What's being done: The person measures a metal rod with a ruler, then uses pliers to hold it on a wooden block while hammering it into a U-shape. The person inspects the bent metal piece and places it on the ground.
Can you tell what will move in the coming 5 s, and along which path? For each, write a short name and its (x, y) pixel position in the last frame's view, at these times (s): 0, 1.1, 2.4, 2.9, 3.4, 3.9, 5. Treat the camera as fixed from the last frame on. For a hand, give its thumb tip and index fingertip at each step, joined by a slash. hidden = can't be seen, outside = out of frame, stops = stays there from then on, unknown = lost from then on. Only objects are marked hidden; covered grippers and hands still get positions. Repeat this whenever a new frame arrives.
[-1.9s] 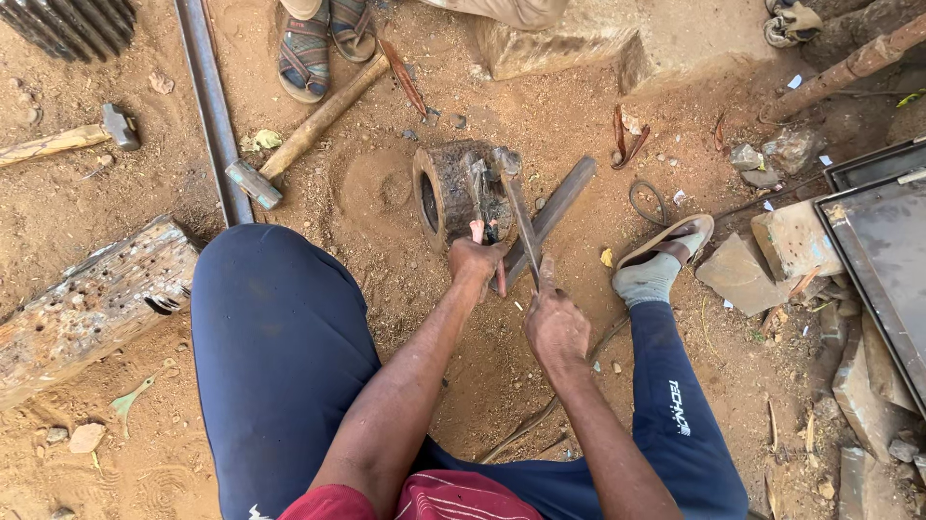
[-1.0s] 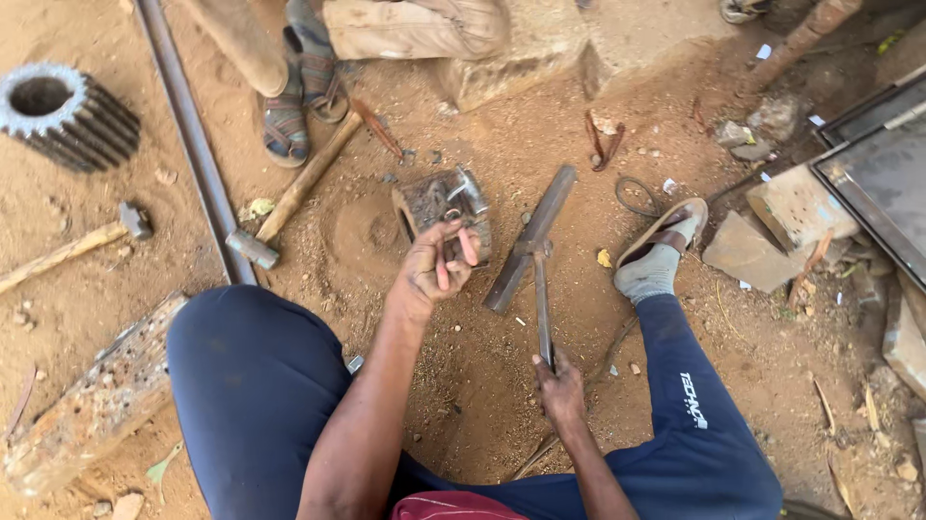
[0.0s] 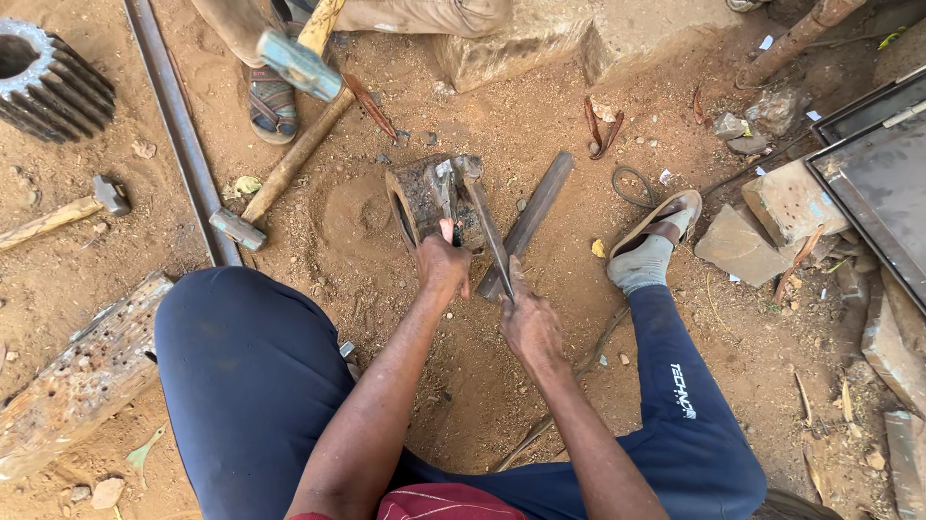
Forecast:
pink-handled pliers: (450, 228) (452, 226) (468, 236) (467, 239) (465, 235) (466, 237) (503, 313)
slim all-metal hammer: (491, 234) (490, 229) (496, 229) (495, 230) (508, 224) (496, 230) (518, 349)
U-shaped metal piece: (450, 169) (442, 169) (447, 177) (446, 180) (455, 182) (445, 177) (603, 268)
left hand: (458, 254)/(459, 253) (472, 249)/(477, 242) (485, 249)/(493, 250) (480, 251)/(489, 253) (481, 252)/(489, 248) (479, 255)/(487, 250) (520, 350)/(561, 344)
right hand: (511, 298)/(518, 257) (511, 299)/(524, 258) (520, 303)/(529, 268) (520, 303)/(529, 269) (528, 294)/(535, 250) (521, 299)/(530, 257) (571, 303)/(578, 267)

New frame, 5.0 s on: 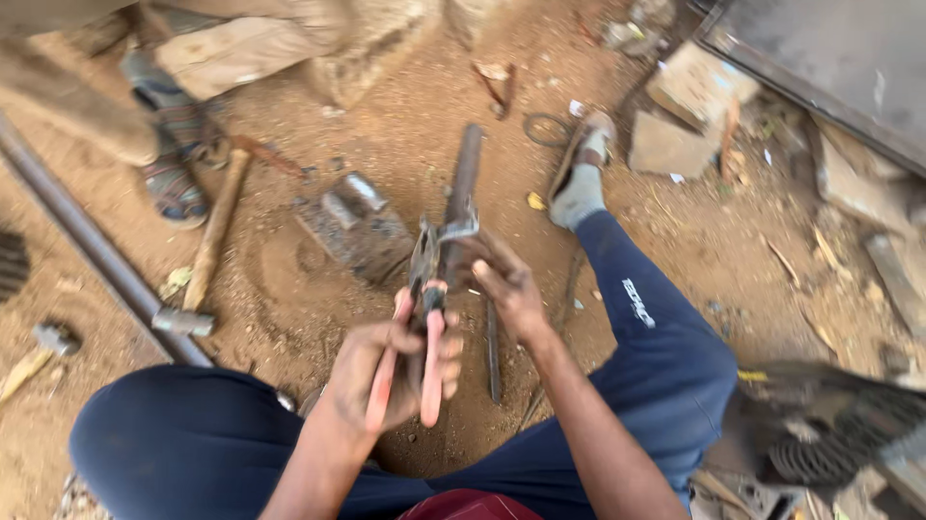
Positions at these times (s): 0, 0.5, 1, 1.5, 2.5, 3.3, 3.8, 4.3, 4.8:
pink-handled pliers: (422, 303) (424, 335) (449, 373) stops
wooden-handled ball-peen hammer: (25, 368) (25, 368) (25, 368) (25, 368) (25, 368) (25, 368) outside (69, 349) (72, 283)
U-shaped metal piece: (457, 230) (537, 235) (459, 259) (337, 204) stops
left hand: (411, 336)/(451, 316) (442, 360)/(456, 353) (437, 267)/(433, 249) (327, 222)/(319, 204) (341, 222)/(329, 207) (121, 320)/(104, 307) (72, 383)/(14, 364) (126, 375)/(84, 363) (136, 337)/(97, 327)
right hand: (479, 268)/(481, 231) (548, 239)/(532, 230) (472, 262)/(463, 247) (461, 312)/(463, 293) (432, 335)/(432, 314) (449, 339)/(461, 322) unknown

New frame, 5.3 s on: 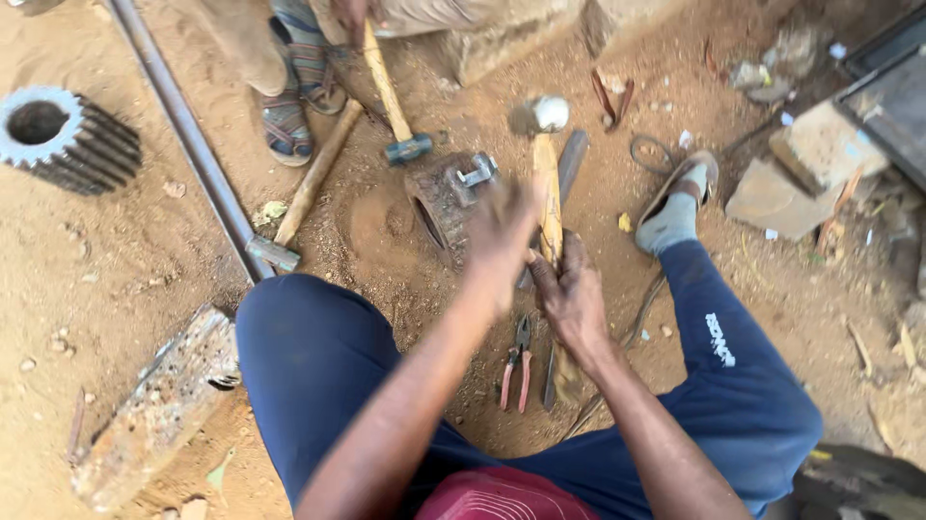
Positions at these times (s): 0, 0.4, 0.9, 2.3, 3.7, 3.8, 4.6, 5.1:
wooden-handled ball-peen hammer: (551, 238) (520, 246) (516, 248) (520, 249) (556, 228) (583, 251) (625, 301) (625, 330)
U-shaped metal piece: (476, 173) (476, 173) (476, 173) (476, 173) (476, 173) (476, 173) (494, 312) (565, 260)
left hand: (535, 177)/(527, 208) (508, 251)/(529, 253) (531, 254)/(513, 259) (555, 272)/(528, 253) (505, 249)/(506, 246) (473, 248)/(473, 242) (480, 321)/(470, 308) (547, 266)/(549, 248)
right hand: (539, 258)/(545, 249) (504, 234)/(518, 235) (501, 238)/(506, 245) (498, 237)/(523, 238) (541, 229)/(549, 226) (566, 249)/(571, 255) (599, 311)/(623, 294) (596, 300)/(598, 309)

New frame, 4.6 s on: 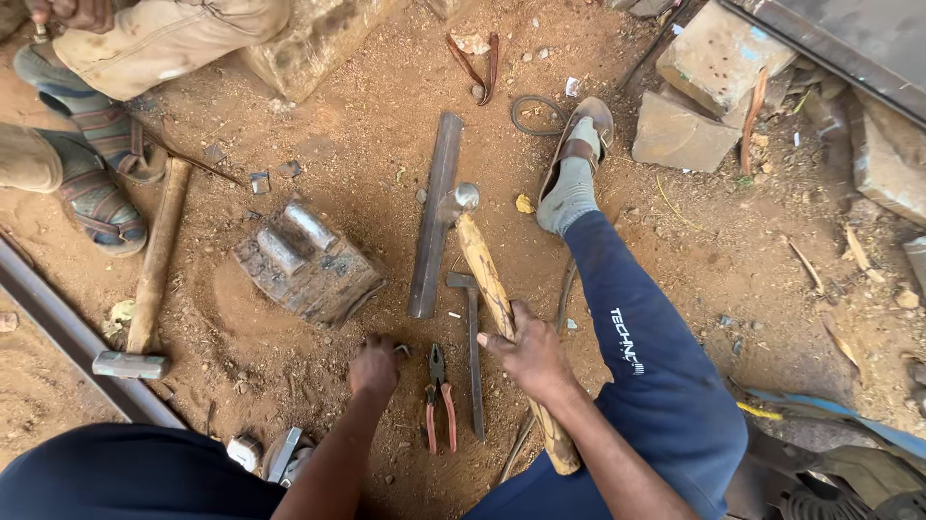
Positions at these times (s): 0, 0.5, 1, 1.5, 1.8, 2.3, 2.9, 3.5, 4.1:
wooden-handled ball-peen hammer: (506, 325) (513, 354) (511, 360) (507, 365) (489, 360) (409, 320) (384, 292) (378, 290) (389, 285)
U-shaped metal piece: (398, 350) (383, 437) hidden (242, 260) (262, 257) (280, 236) (275, 233) (289, 224) hidden
left hand: (396, 356)/(383, 343) (384, 329)/(388, 302) (326, 390)/(327, 351) (282, 229)/(256, 203) (295, 242)/(281, 227) (302, 237)/(287, 217) (293, 233)/(280, 215) (364, 301)/(396, 299) (380, 296)/(410, 292)
right hand: (487, 338)/(517, 303) (486, 323)/(494, 328) (489, 321)/(489, 328) (481, 332)/(486, 336) (457, 349)/(475, 342) (384, 336)/(407, 298) (366, 306)/(392, 272) (370, 261)/(380, 279) (390, 271)/(398, 279)

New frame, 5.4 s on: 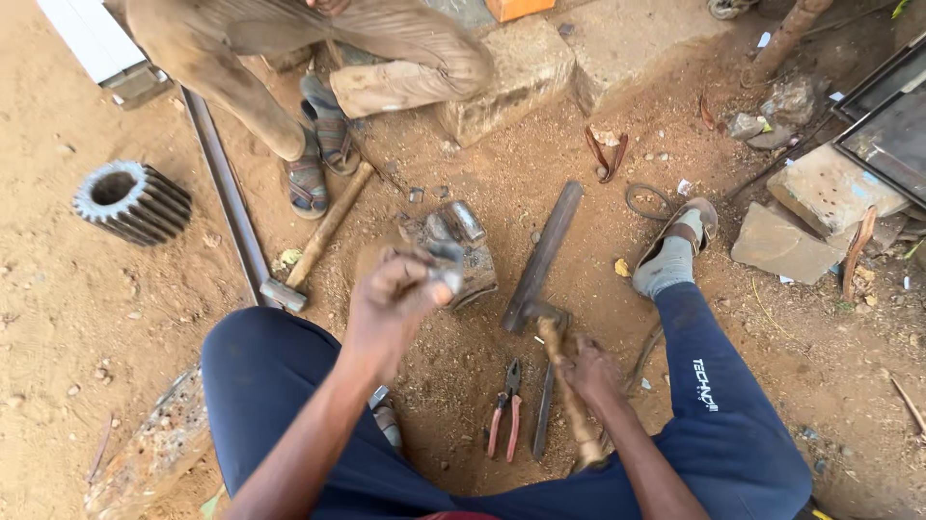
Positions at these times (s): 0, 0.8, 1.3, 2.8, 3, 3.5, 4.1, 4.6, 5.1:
wooden-handled ball-peen hammer: (567, 387) (554, 401) stops
U-shaped metal piece: (444, 267) (550, 419) (547, 423) (520, 404) (522, 405) (504, 361) (486, 339) (492, 326) (486, 333)
left hand: (445, 300)/(436, 294) (540, 494)/(530, 452) (543, 495)/(528, 455) (499, 433)/(479, 312) (503, 440)/(480, 314) (488, 368)/(500, 372) (480, 349)/(483, 333) (498, 317)/(496, 321) (489, 310)/(495, 305)
right hand: (556, 356)/(568, 339) (566, 497)/(563, 387) (554, 501)/(557, 389) (539, 438)/(516, 383) (547, 435)/(519, 384) (515, 421)/(576, 350) (601, 384)/(661, 327) (642, 351)/(652, 329) (618, 373)/(629, 340)

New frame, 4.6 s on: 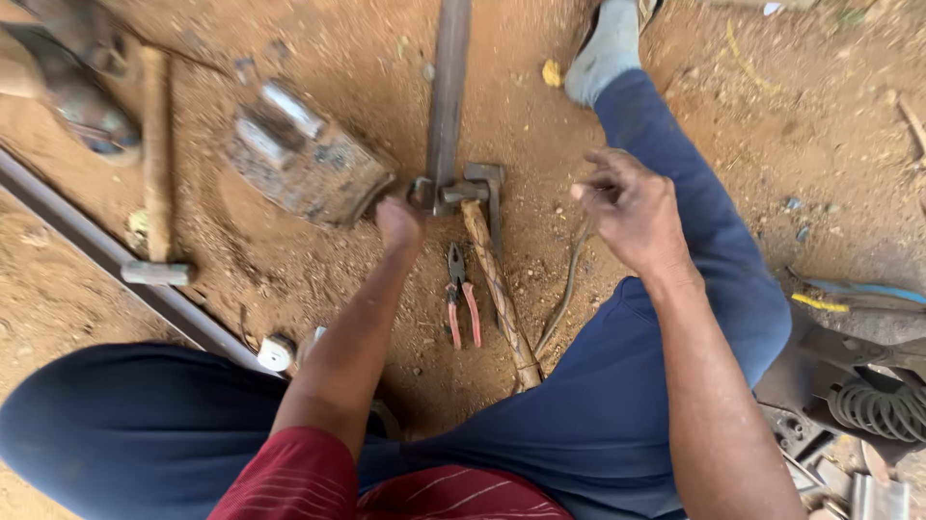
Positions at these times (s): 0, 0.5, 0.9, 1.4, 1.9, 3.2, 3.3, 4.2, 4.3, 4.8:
U-shaped metal piece: (420, 194) (415, 205) (416, 203) (415, 205) (412, 204) (507, 159) (526, 153) (494, 5) stops
left hand: (414, 189)/(415, 193) (402, 184)/(406, 175) (410, 202)/(411, 190) (408, 203)/(408, 189) (404, 201)/(406, 191) (507, 197)/(536, 199) (514, 194)/(551, 198) outside outside (279, 390)/(270, 379)
right hand: (583, 195)/(592, 158) (554, 240)/(562, 187) (555, 249)/(563, 194) (560, 251)/(566, 196) (565, 253)/(571, 201) (555, 237)/(568, 192) (555, 239)/(570, 196) (555, 215)/(575, 187) (566, 213)/(582, 189) (574, 234)/(590, 216)

